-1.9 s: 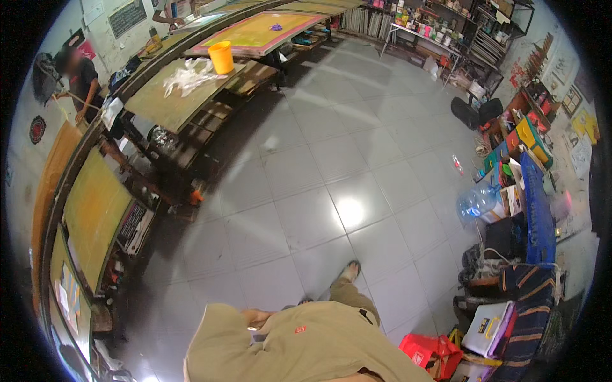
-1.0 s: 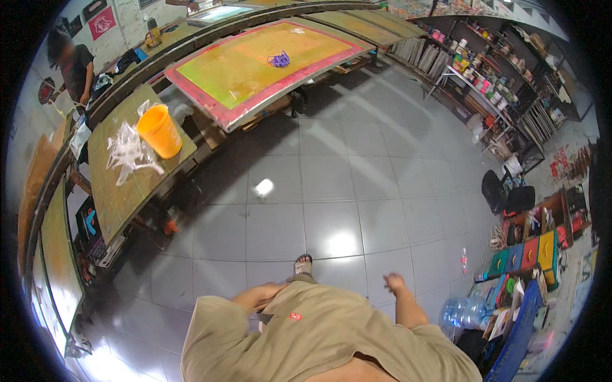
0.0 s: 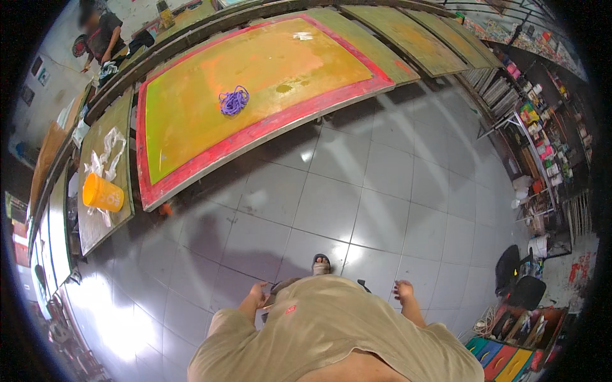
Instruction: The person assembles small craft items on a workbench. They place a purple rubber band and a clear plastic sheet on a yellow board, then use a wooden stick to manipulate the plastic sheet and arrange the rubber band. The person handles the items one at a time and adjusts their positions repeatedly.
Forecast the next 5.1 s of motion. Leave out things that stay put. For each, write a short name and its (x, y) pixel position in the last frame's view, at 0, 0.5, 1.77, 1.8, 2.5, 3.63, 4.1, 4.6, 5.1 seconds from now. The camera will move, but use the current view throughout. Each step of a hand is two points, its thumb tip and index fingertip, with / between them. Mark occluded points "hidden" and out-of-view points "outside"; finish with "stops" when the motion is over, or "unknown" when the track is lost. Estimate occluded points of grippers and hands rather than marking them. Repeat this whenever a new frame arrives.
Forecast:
red-framed yellow printing screen: (253, 86) (253, 86) (253, 86) (253, 86) (253, 86) (225, 105) (242, 112) (260, 104) (256, 105)
bundle of purple cord: (233, 100) (233, 100) (333, 75) (343, 69) (314, 67) (234, 86) (309, 48) (351, 28) (302, 26)
thin wooden stick: hidden hidden hidden hidden hidden (161, 157) (165, 168) (232, 122) (230, 124)
left hand: (265, 281)/(272, 292) (276, 265)/(287, 273) (223, 132)/(216, 127) (224, 133)/(217, 128) (293, 77)/(291, 74) (168, 164)/(163, 161) (162, 179)/(160, 177) (228, 130)/(228, 129) (228, 132)/(228, 132)
right hand: (395, 282)/(396, 283) (401, 260)/(400, 263) (340, 73)/(333, 70) (351, 66)/(344, 62) (325, 58)/(319, 52) (216, 84)/(212, 82) (290, 46)/(288, 43) (345, 8)/(340, 16) (297, 2)/(305, 15)

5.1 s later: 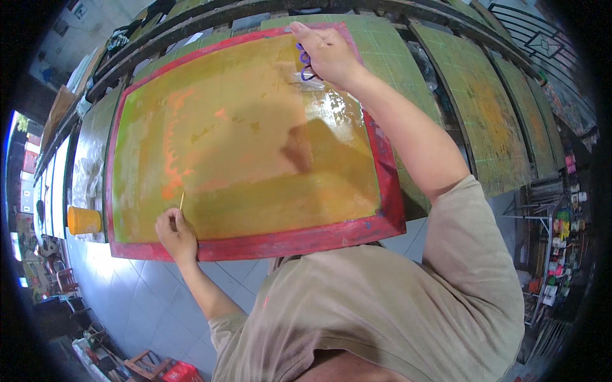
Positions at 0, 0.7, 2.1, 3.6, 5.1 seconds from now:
red-framed yellow printing screen: (244, 141) (241, 142) (222, 148) (232, 168) (257, 165)
bundle of purple cord: (307, 63) (288, 37) (341, 173) stops
clear plastic strip: (312, 85) (312, 85) (312, 85) (312, 85) (320, 110)
thin wooden stick: (182, 202) (182, 203) hidden (153, 284) (377, 141)
left hand: (177, 214)/(177, 213) (177, 214)/(178, 213) (143, 257)/(156, 262) (163, 272)/(163, 272) (326, 119)/(314, 93)
right hand: (291, 24)/(303, 54) (278, 5)/(274, 28) (393, 184)/(407, 178) (412, 239)/(412, 241) (380, 149)/(375, 152)

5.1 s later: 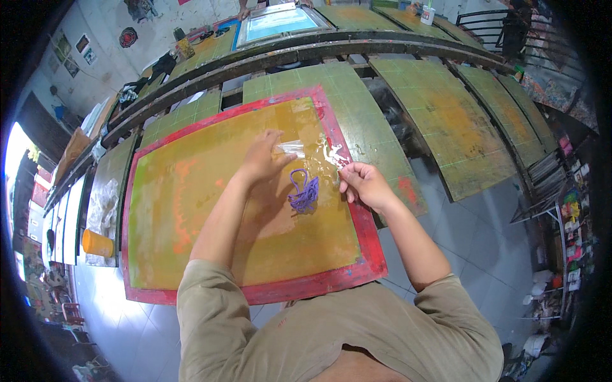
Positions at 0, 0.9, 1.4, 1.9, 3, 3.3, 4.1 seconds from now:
clear plastic strip: (291, 150) (305, 148) (297, 143) (286, 125) stops
thin wooden stick: (338, 167) (334, 147) (312, 139) (311, 148) (308, 152) (297, 156) (306, 153)
left hand: (293, 156)/(283, 137) (303, 154)/(298, 147) (295, 145)/(294, 142) (287, 128)/(288, 126) stops
right hand: (341, 173)/(338, 177) (340, 140)/(337, 142) (319, 147)/(317, 142) (319, 149)/(319, 146) (313, 155)/(315, 154) (305, 159)/(306, 156) (312, 154)/(314, 154)

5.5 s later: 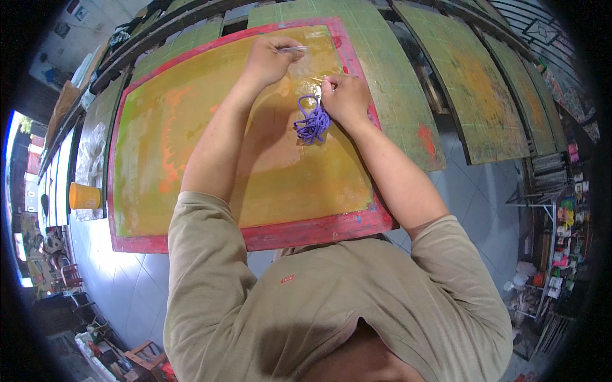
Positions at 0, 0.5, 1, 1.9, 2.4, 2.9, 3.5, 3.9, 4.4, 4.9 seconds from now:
red-framed yellow printing screen: (247, 134) (247, 134) (247, 134) (247, 134) (247, 134) (247, 134) (267, 123) (253, 132) (241, 140) (230, 141)
clear plastic strip: (297, 56) (300, 56) (291, 55) (306, 89) (302, 112) (302, 112) (276, 76) (305, 74) (297, 101) (297, 101)
thin wooden stick: (319, 79) (320, 79) (337, 76) (325, 86) (351, 78) (355, 79) (337, 85) (337, 85) (312, 48) (291, 22)
left hand: (297, 55)/(302, 49) (299, 54)/(302, 50) (290, 52)/(289, 46) (313, 98)/(310, 79) (317, 198)/(297, 171) (309, 198)/(279, 182) (262, 198)/(227, 209) (237, 255)/(232, 260) (228, 246)/(225, 241) (226, 246)/(226, 243)
right hand: (326, 82)/(328, 82) (329, 82)/(329, 83) (348, 80)/(347, 77) (311, 91)/(304, 77) (310, 101)/(299, 95) (311, 102)/(304, 99) (290, 68)/(281, 72) (311, 60)/(302, 46) (329, 43)/(328, 44) (294, 21)/(295, 24)

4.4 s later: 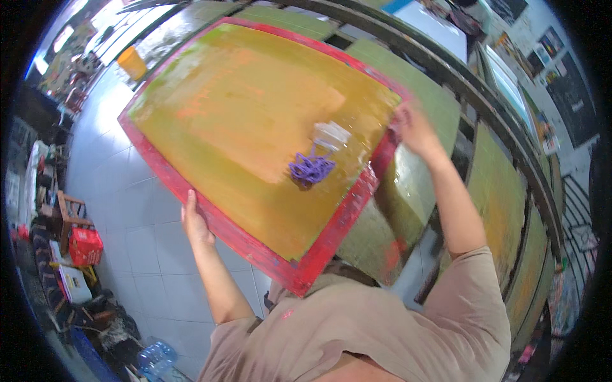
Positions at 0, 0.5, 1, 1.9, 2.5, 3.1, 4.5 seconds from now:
red-framed yellow printing screen: (260, 129) (259, 122) (277, 147) (389, 224) (384, 229) (382, 216) (363, 176)
thin wooden stick: (382, 108) (388, 74) (432, 140) outside (339, 379) (321, 361) (313, 370)
left hand: (189, 190)/(193, 185) (189, 189)/(192, 187) (159, 187)/(165, 181) (332, 117)/(334, 123) (350, 119)/(350, 124) (358, 119)/(348, 112) (217, 217)/(223, 208)
right hand: (396, 115)/(396, 115) (390, 76)/(390, 78) (435, 145)/(434, 148) outside/(361, 381) (336, 380)/(332, 374) (318, 365)/(313, 358) (322, 358)/(316, 355)

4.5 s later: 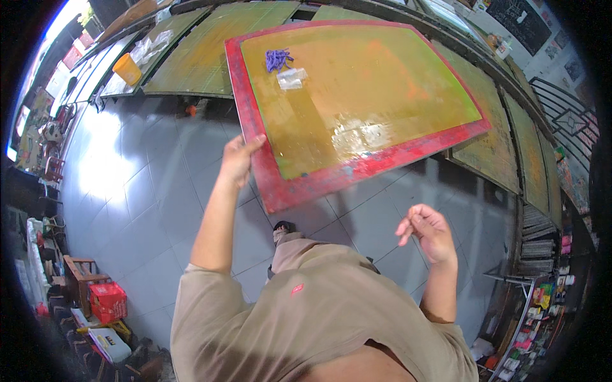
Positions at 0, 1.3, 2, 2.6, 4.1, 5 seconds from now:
red-framed yellow printing screen: (359, 95) (308, 84) stops
clear plastic strip: (291, 78) (291, 78) (242, 38) (240, 63) (242, 67) (240, 68)
thin wooden stick: (414, 237) (271, 55) (264, 36) (250, 42) (237, 52) (238, 57)
left hand: (261, 137)/(263, 132) (201, 87)/(198, 78) (243, 48)/(243, 48) (237, 70)/(240, 61) (237, 70)/(240, 62) (234, 75)/(240, 63)
right hand: (414, 213)/(407, 218) (275, 56)/(274, 61) (267, 36)/(269, 39) (257, 42)/(257, 42) (247, 50)/(244, 50) (246, 54)/(244, 54)

